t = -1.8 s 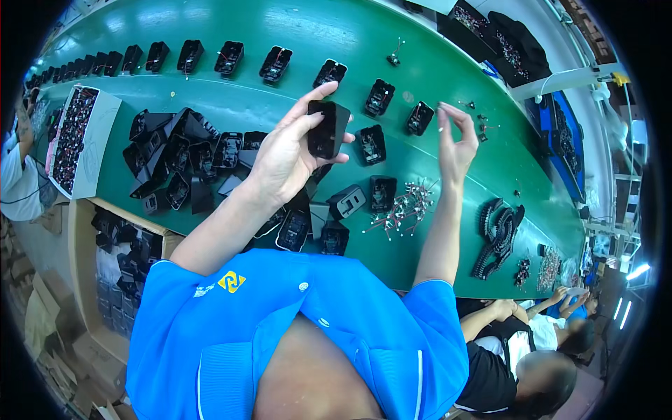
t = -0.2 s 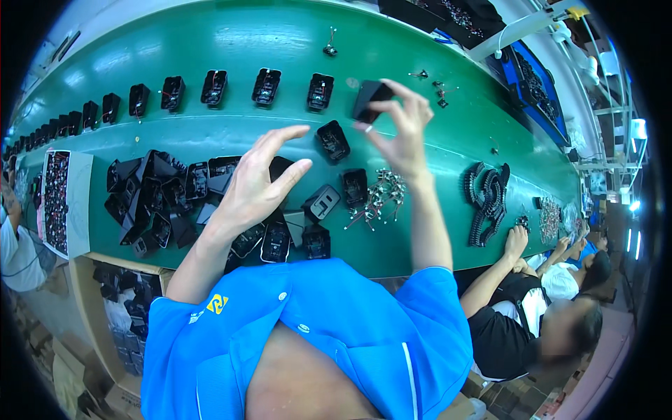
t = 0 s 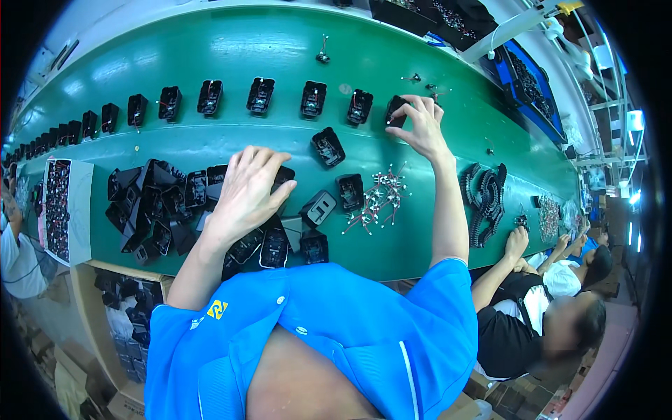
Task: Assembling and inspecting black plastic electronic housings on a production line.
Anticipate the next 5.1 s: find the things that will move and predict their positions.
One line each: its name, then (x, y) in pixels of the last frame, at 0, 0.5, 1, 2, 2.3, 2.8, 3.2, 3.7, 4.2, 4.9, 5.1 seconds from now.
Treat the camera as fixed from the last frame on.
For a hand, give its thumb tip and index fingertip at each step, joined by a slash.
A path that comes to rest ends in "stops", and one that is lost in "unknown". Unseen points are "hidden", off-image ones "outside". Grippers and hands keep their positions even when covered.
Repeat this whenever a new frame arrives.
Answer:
black plastic housing: (397, 112) (397, 120) (404, 147) stops
black plastic housing: (281, 178) (281, 186) (302, 166) (283, 135) (322, 109) (345, 92) (360, 109) (373, 115) (346, 109) (395, 112) (397, 113)
small wired component: (322, 57) (322, 57) (322, 57) (408, 66) (323, 160) (350, 149) (350, 124) hidden hidden hidden hidden
left hand: (285, 182)/(286, 158) (278, 185)/(279, 167) (295, 161)/(307, 144) (282, 133)/(295, 125) (323, 110)/(341, 102) (330, 84)/(352, 74) (334, 95)/(356, 73) (362, 132)/(356, 90) (342, 144)/(341, 110) (245, 180)/(243, 158) (251, 176)/(243, 157)
right hand: (391, 130)/(397, 118) (394, 140)/(398, 126) (374, 84)/(384, 79) (390, 71)/(388, 67) (316, 173)/(315, 168) (356, 157)/(353, 155) (363, 132)/(359, 128) (353, 134)/(361, 128) (319, 151)/(332, 136) (388, 130)/(393, 118) (391, 132)/(396, 121)

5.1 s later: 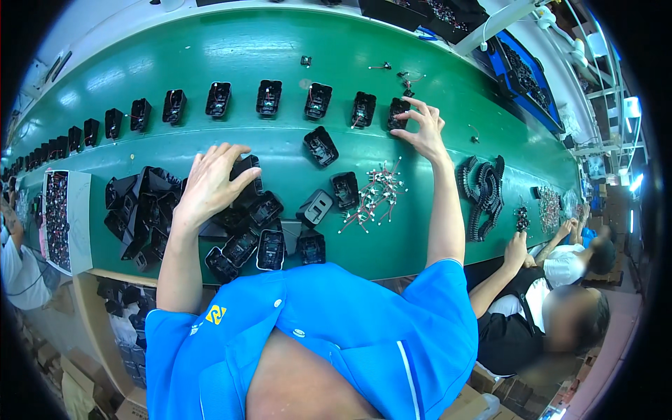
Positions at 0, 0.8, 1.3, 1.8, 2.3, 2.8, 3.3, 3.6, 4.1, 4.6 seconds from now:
black plastic housing: (399, 114) (421, 141) (436, 160) stops
black plastic housing: (247, 174) (295, 176) (316, 152) (297, 132) (333, 133) (376, 159) (456, 159) (464, 174) (453, 171) (453, 171)
black plastic housing: (320, 146) (320, 146) (320, 146) (320, 146) (320, 146) (320, 146) (320, 146) (376, 186) (374, 184) (356, 142)
small wired component: (306, 61) (306, 61) (363, 87) (313, 104) (325, 157) hidden hidden hidden hidden hidden
small wired component: (475, 139) (475, 139) (475, 139) (475, 139) (475, 139) (475, 139) (475, 139) (475, 139) (475, 139) (497, 186)
left hand: (253, 175)/(245, 156) (292, 163)/(292, 154) (310, 152)/(314, 141) (285, 127)/(295, 111) (321, 139)/(325, 110) (355, 178)/(354, 141) (380, 173)/(387, 157) (379, 184)/(389, 175) (382, 179)/(386, 176) (356, 145)/(363, 138)
right hand: (392, 133)/(398, 122) (368, 86)/(366, 79) (367, 90)/(366, 86) (332, 116)/(331, 109) (338, 159)/(339, 151) (360, 171)/(367, 160) (442, 173)/(453, 164) (454, 188)/(461, 179) (489, 184)/(494, 181) (491, 190)/(493, 192)

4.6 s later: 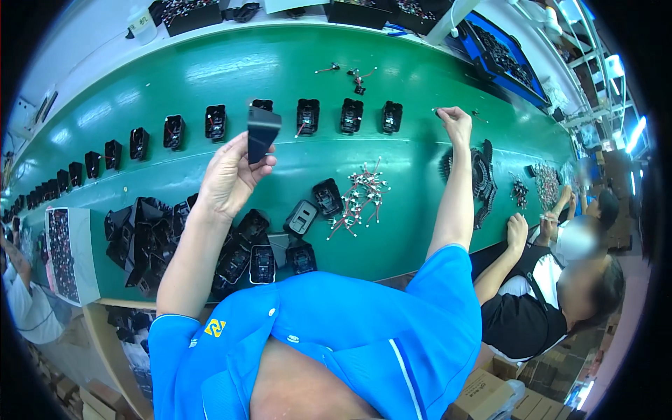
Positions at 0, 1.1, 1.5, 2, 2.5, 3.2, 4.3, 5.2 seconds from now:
black plastic housing: (262, 132) (252, 158) (261, 146) (266, 144) (415, 110) (410, 119) hidden hidden
black plastic housing: (300, 217) (300, 217) (300, 217) (300, 217) (300, 217) (291, 192) (227, 140) (210, 135)
small wired component: (437, 111) (232, 172) hidden hidden hidden hidden hidden hidden
small wired component: hidden hidden hidden hidden (339, 78) (339, 78) (340, 64) (315, 34)
small wired component: hidden hidden hidden hidden (342, 89) (342, 89) (342, 84) (312, 70)
left hand: (253, 138)/(261, 127) (242, 152)/(252, 120) (260, 160)/(240, 121) (265, 164)/(263, 136) (312, 217)/(303, 185) (291, 202)/(284, 179) (223, 148)/(228, 133) (215, 136)/(228, 122)
right hand: (438, 118)/(442, 118) (275, 171)/(262, 170) (278, 167)/(270, 161) (284, 173)/(282, 163) (408, 127)/(414, 114) (419, 126)/(417, 117) (346, 62)/(352, 60) (327, 30)/(322, 26)

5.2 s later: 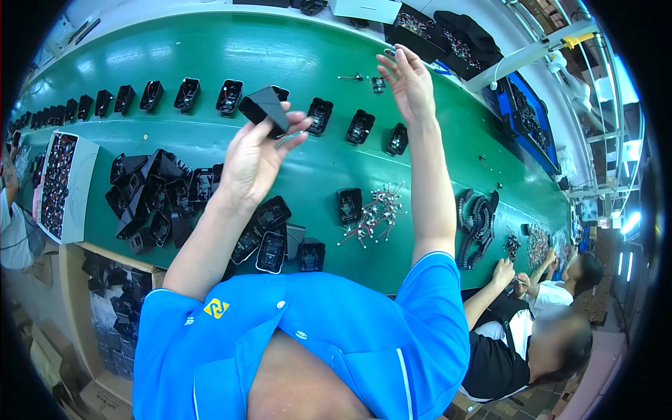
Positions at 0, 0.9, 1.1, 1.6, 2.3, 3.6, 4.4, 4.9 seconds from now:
black plastic housing: (265, 111) (293, 134) (293, 137) (279, 138) (261, 134) (287, 171) (287, 187) (288, 183)
small wired component: (391, 54) (358, 111) (353, 117) (333, 125) (310, 142) (324, 154) (329, 156) (348, 175)
small wired component: (378, 85) (320, 170) (324, 174) (319, 174) (306, 170) (318, 163) (315, 171) (307, 211)
left hand: (270, 114)/(285, 105) (290, 135)/(311, 137) (290, 140)/(311, 140) (277, 143)/(304, 144) (256, 138)/(293, 145) (274, 170)/(294, 156) (299, 160)/(300, 157) (316, 166)/(313, 163)
right hand: (399, 53)/(392, 47) (376, 112)/(359, 106) (367, 119)/(357, 110) (343, 122)/(334, 118) (315, 156)/(312, 148) (324, 159)/(324, 153) (327, 162)/(327, 158) (325, 171)/(325, 166)

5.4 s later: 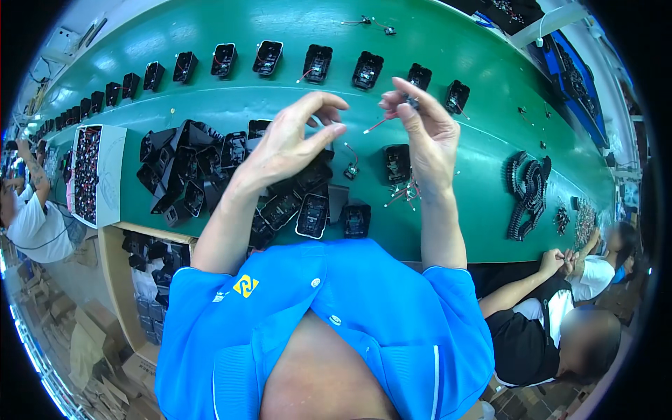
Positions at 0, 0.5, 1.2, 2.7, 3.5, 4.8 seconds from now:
black plastic housing: (329, 137) (331, 133) (339, 101) (356, 106) (403, 86) (462, 95)
small wired component: (410, 102) (403, 106) (361, 109) hidden hidden hidden
left hand: (342, 127)/(343, 113) (326, 134)/(335, 121) (314, 82)/(338, 66) (366, 119)/(352, 68) (363, 134)/(358, 96) (273, 111)/(287, 98)
right hand: (394, 107)/(392, 81) (401, 116)/(406, 93) (361, 119)/(367, 109) (352, 124)/(360, 120) (387, 114)/(403, 104) (360, 141)/(363, 126)

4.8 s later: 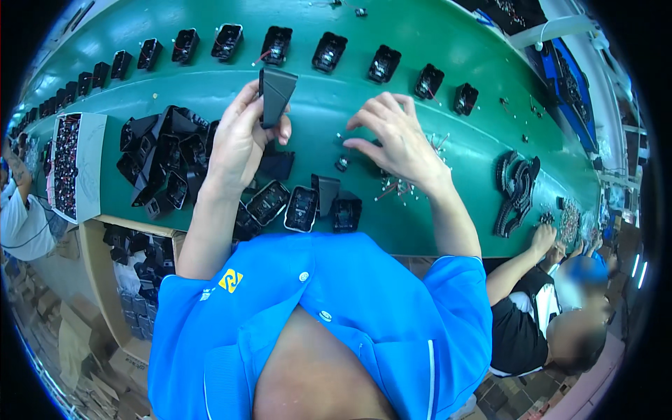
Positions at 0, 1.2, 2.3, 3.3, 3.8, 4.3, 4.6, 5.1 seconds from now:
black plastic housing: (275, 97) (293, 125) (294, 141) stops
small wired component: (342, 164) (343, 164) (105, 152) hidden hidden hidden hidden hidden
clear plastic bag: hidden hidden hidden hidden (165, 324) (181, 323) (179, 332) (172, 316)
left hand: (267, 99)/(282, 85) (281, 123)/(284, 104) (140, 303)/(134, 299) (209, 321)/(210, 320) (150, 327)/(152, 325) (186, 325)/(183, 321) (165, 316)/(167, 317) (172, 317)/(172, 317)
right hand: (356, 134)/(359, 119) (355, 165)/(344, 153) (116, 151)/(111, 152) unknown

